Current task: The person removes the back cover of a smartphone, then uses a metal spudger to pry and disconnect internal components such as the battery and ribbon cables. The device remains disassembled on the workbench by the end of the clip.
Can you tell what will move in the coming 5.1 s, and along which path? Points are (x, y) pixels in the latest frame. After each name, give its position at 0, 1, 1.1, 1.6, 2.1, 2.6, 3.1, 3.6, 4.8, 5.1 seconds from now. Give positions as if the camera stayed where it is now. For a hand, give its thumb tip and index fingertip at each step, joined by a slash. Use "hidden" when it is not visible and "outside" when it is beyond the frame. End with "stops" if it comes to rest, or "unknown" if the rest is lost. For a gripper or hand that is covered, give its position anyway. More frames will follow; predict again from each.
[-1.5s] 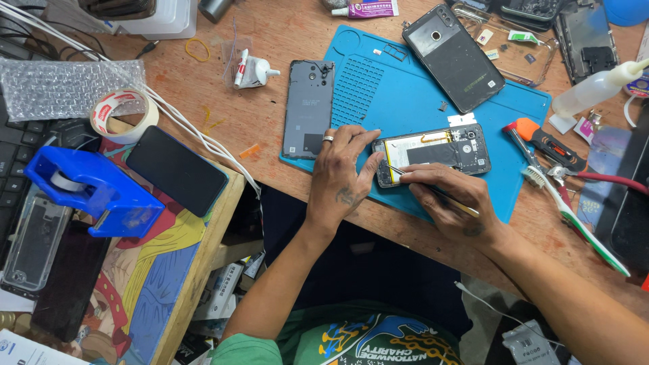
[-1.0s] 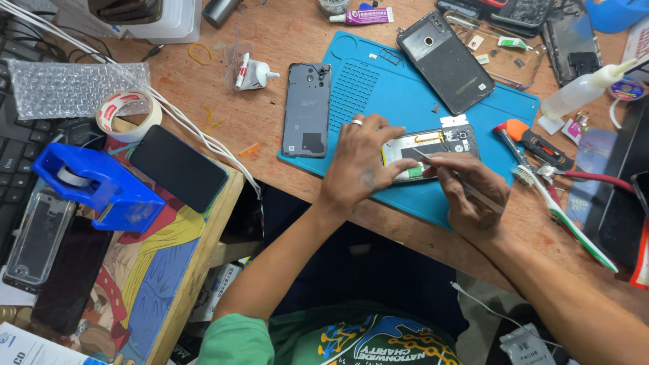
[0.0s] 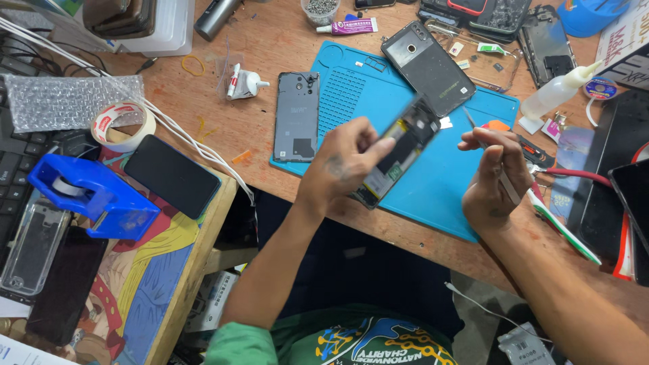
opened smartphone with exposed battery: (398, 152) (368, 174) (369, 178) (378, 193) (383, 192) (375, 193) (365, 185) stops
metal tweezers: (492, 160) (447, 161) (448, 160) (442, 164) (460, 150) (459, 204) (459, 205) (449, 212) stops
left hand: (390, 141)/(377, 152) (316, 168)/(294, 141) (332, 175)/(305, 143) (369, 228)/(339, 172) (381, 226)/(346, 170) (428, 215)/(412, 161) (414, 196)/(390, 145) stops
right hand: (493, 149)/(478, 133) (425, 167)/(421, 156) (424, 164)/(422, 154) (417, 164)/(416, 156) (461, 146)/(441, 125) (443, 201)/(440, 181) (448, 198)/(446, 187) (441, 202)/(439, 196) stops

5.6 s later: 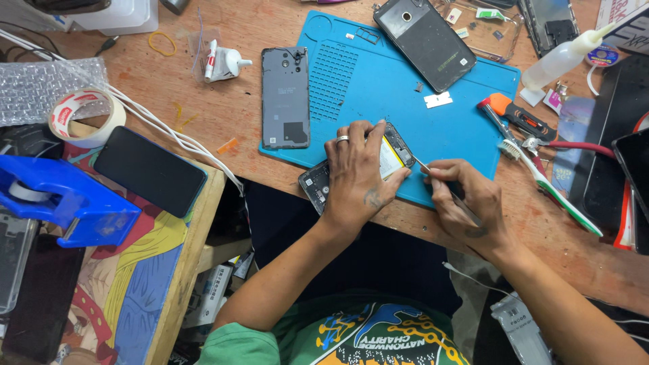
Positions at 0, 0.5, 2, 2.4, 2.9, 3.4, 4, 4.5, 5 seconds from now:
right hand: (434, 178)/(433, 171) (429, 176)/(435, 168) (428, 176)/(434, 171) (428, 174)/(435, 170) (429, 174)/(437, 169) (426, 174)/(433, 168) (428, 172)/(437, 170) (427, 170)/(436, 168) (424, 164)/(433, 163)

